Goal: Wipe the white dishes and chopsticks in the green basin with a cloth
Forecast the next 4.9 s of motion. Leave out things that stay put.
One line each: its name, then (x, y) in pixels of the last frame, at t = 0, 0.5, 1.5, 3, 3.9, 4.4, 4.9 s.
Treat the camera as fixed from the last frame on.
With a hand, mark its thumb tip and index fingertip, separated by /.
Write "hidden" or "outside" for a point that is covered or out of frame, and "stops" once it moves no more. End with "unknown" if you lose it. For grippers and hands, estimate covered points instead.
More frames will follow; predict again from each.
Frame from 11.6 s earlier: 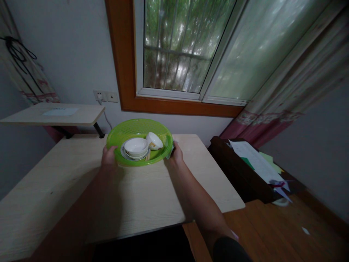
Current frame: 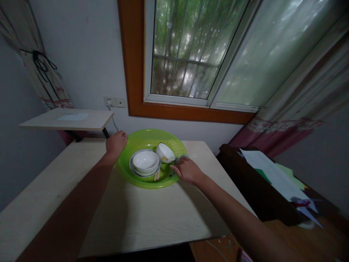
small gray cloth: (177, 162) (180, 168) (178, 152) (174, 162) (175, 163) (175, 158) (172, 175)
single white bowl: (165, 153) (165, 153) (167, 155) (163, 148) (158, 146) stops
right hand: (170, 168)/(178, 172) (164, 175)/(175, 182) (179, 162)/(180, 162) (167, 158)/(170, 156) (164, 154)/(164, 151) (170, 165)/(175, 165) (166, 181)/(171, 181)

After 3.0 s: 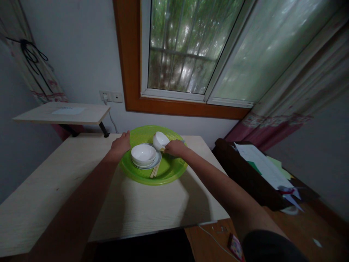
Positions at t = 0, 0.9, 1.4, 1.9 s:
small gray cloth: (171, 155) (172, 156) (173, 151) (169, 168)
right hand: (165, 152)/(168, 150) (161, 148)/(161, 145) (167, 158)/(172, 158) (163, 173)/(168, 173)

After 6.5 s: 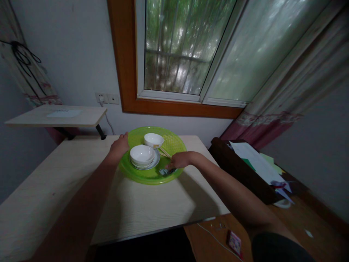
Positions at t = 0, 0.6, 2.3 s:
small gray cloth: (166, 171) (179, 159) (162, 174)
right hand: (163, 169)/(171, 171) (173, 155)/(180, 156) (161, 186)/(161, 180)

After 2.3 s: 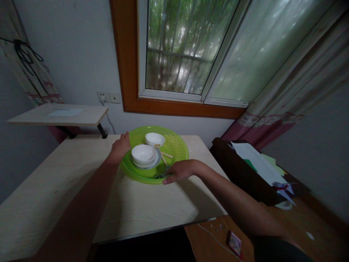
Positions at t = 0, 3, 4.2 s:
small gray cloth: (162, 174) (168, 168) (173, 161)
right hand: (162, 186)/(162, 179) (165, 163)/(172, 168) (169, 156)/(177, 163)

